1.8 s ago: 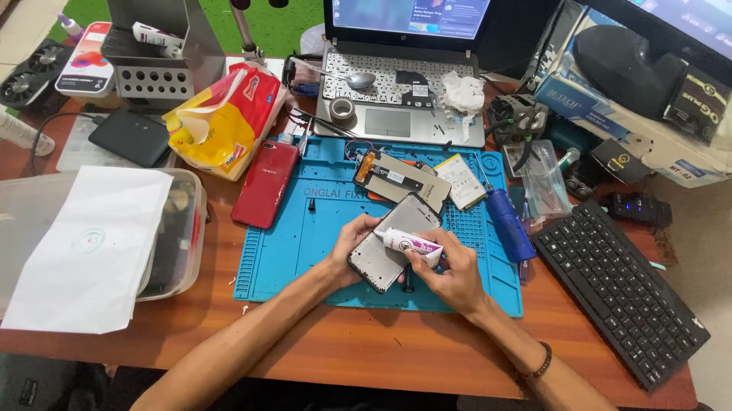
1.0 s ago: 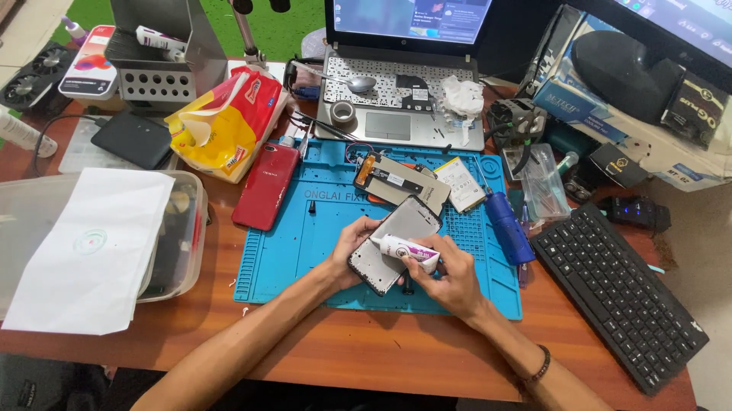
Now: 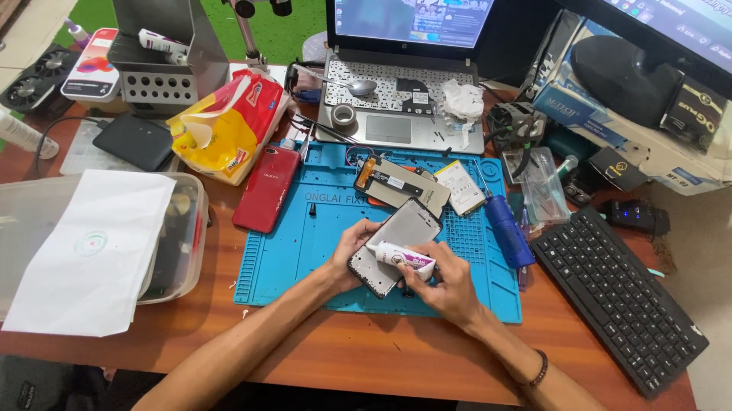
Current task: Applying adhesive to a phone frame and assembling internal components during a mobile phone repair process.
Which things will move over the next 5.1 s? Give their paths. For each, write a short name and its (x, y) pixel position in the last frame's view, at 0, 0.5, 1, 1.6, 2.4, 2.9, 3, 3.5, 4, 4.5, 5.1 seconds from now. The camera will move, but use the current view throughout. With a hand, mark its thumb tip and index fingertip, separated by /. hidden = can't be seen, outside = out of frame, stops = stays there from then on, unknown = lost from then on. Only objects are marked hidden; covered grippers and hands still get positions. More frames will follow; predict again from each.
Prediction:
white and purple glue tube: (404, 258) (403, 258) (402, 259) (398, 263) (397, 265) (402, 256) (408, 251) (440, 230) (472, 216) stops
left hand: (388, 225)/(404, 235) (387, 226)/(403, 235) (381, 228)/(397, 234) (381, 228)/(397, 235) (382, 226)/(396, 236) (384, 225)/(400, 235) (389, 226)/(407, 236) (386, 220)/(413, 230) (383, 220)/(412, 232) (383, 218)/(411, 237) (374, 239)/(405, 192)
right hand: (403, 264)/(408, 250) (402, 267)/(406, 252) (402, 266)/(407, 253) (398, 270)/(403, 256) (396, 273)/(399, 257) (401, 264)/(407, 251) (404, 258)/(411, 247) (438, 235)/(441, 232) (473, 216)/(468, 219) (484, 214)/(478, 216) (475, 214)/(472, 215)

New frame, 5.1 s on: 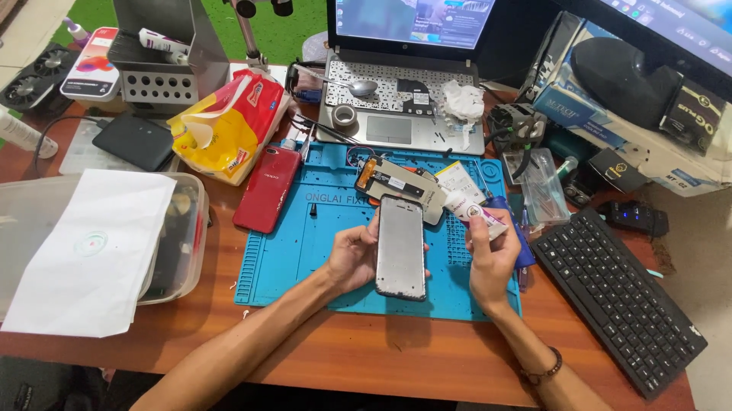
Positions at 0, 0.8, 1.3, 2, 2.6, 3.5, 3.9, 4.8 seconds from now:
black-edged silver phone frame: (401, 248) (416, 248) (424, 252) (423, 252) (417, 251) stops
white and purple glue tube: (475, 215) (482, 213) (481, 214) (445, 225) (429, 231) (422, 231) stops
left hand: (376, 240)/(406, 193) (367, 211)/(389, 190) (363, 204)/(390, 203) (382, 225)/(379, 221) (383, 230)/(400, 210) (381, 232)/(397, 214) (381, 233)/(396, 215) (381, 231)/(404, 212)
right hand: (476, 215)/(472, 216) (483, 215)/(479, 214) (480, 216)/(475, 216) (444, 231)/(448, 229) (424, 238)/(434, 235) (417, 239)/(426, 231) stops

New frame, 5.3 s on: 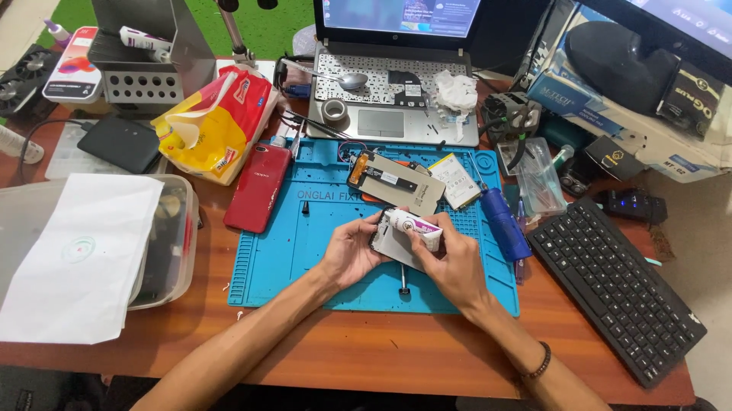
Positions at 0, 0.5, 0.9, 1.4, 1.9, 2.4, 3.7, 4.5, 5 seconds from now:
white and purple glue tube: (413, 226) (413, 229) (413, 228) (415, 229) (416, 229) (415, 231) (410, 245) (409, 251) (410, 253)
right hand: (410, 235)/(419, 225) (410, 237)/(419, 227) (411, 236)/(419, 228) (410, 237)/(419, 228) (413, 235)/(420, 230) (412, 239)/(419, 231) (409, 251)/(415, 243) (411, 258)/(414, 250) (411, 260)/(415, 253)

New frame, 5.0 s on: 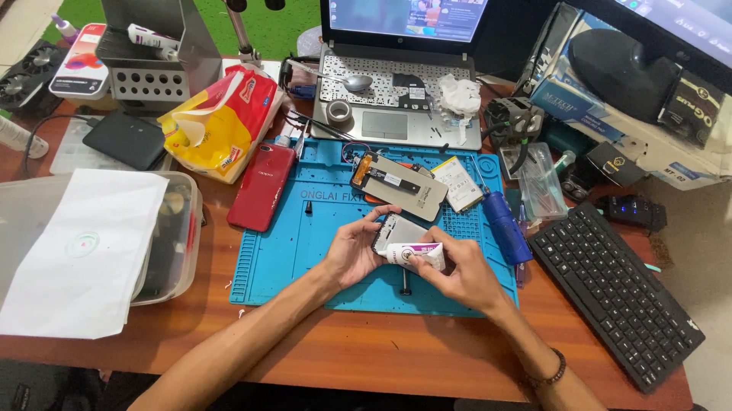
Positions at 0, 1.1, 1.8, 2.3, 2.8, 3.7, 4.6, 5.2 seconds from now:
white and purple glue tube: (413, 255) (409, 250) (409, 249) (410, 247) (413, 240) (420, 231) (417, 235) (415, 240)
right hand: (413, 262)/(418, 255) (409, 258)/(412, 251) (408, 254)/(413, 248) (408, 254)/(414, 247) (413, 247)/(418, 242) (418, 237)/(424, 235) (415, 241)/(422, 237) (414, 247)/(420, 242)

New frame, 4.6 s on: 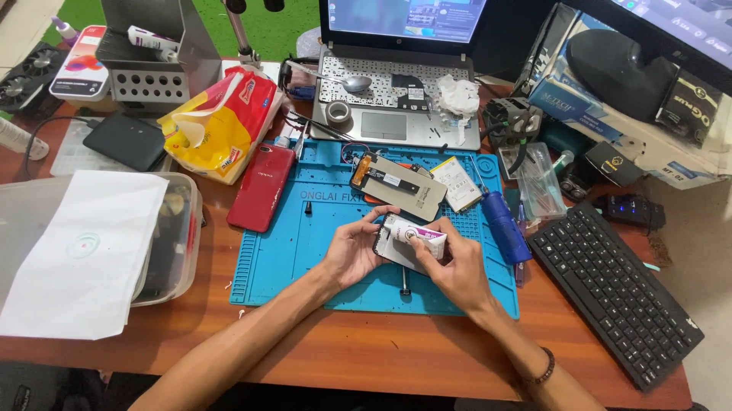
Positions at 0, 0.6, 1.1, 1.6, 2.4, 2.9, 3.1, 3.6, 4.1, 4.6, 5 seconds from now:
black-edged silver phone frame: (411, 251) (410, 250) (408, 250) (408, 252) (409, 246) (412, 243) (421, 254) (435, 263) (452, 263) stops
white and purple glue tube: (416, 235) (414, 240) (413, 242) (413, 244) (410, 250) (410, 252) (430, 235) (440, 215) (446, 218) (438, 219) (430, 226)
small black glue cap: (308, 209) (308, 209) (308, 209) (308, 209) (308, 209) (308, 209) (308, 209) (308, 209) (343, 218) (380, 227) (412, 235)
left hand: (374, 229)/(396, 208) (374, 229)/(396, 209) (374, 228)/(396, 210) (374, 229)/(394, 209) (373, 229)/(395, 209) (374, 227)/(395, 209) (378, 232)/(398, 213) (382, 229)/(408, 214) (319, 218)/(322, 197) (345, 216)/(359, 204) (400, 241)/(417, 238)
right hand: (414, 241)/(421, 237) (412, 246)/(419, 242) (413, 249)/(419, 243) (410, 249)/(417, 245) (406, 256)/(414, 251) (409, 256)/(417, 254) (428, 237)/(429, 238) (451, 221)/(435, 209) (442, 226)/(439, 208) (429, 235)/(421, 229) (408, 251)/(407, 236)

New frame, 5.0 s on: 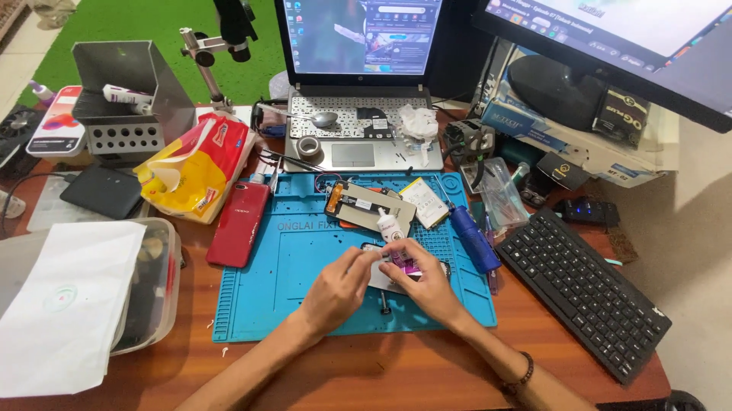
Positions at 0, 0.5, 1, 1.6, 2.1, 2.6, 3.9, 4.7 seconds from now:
white and purple glue tube: (397, 243) (400, 241) (369, 263) (377, 269) stops
small black glue cap: (383, 253) (386, 261) (400, 256) (419, 249) stops
left hand: (370, 260)/(386, 255) (376, 261)/(376, 248) (364, 254)/(381, 236) (390, 278)/(391, 267) stops
right hand: (379, 269)/(378, 255) (392, 262)/(385, 258) (384, 276)/(379, 278) (423, 246)/(416, 251) stops

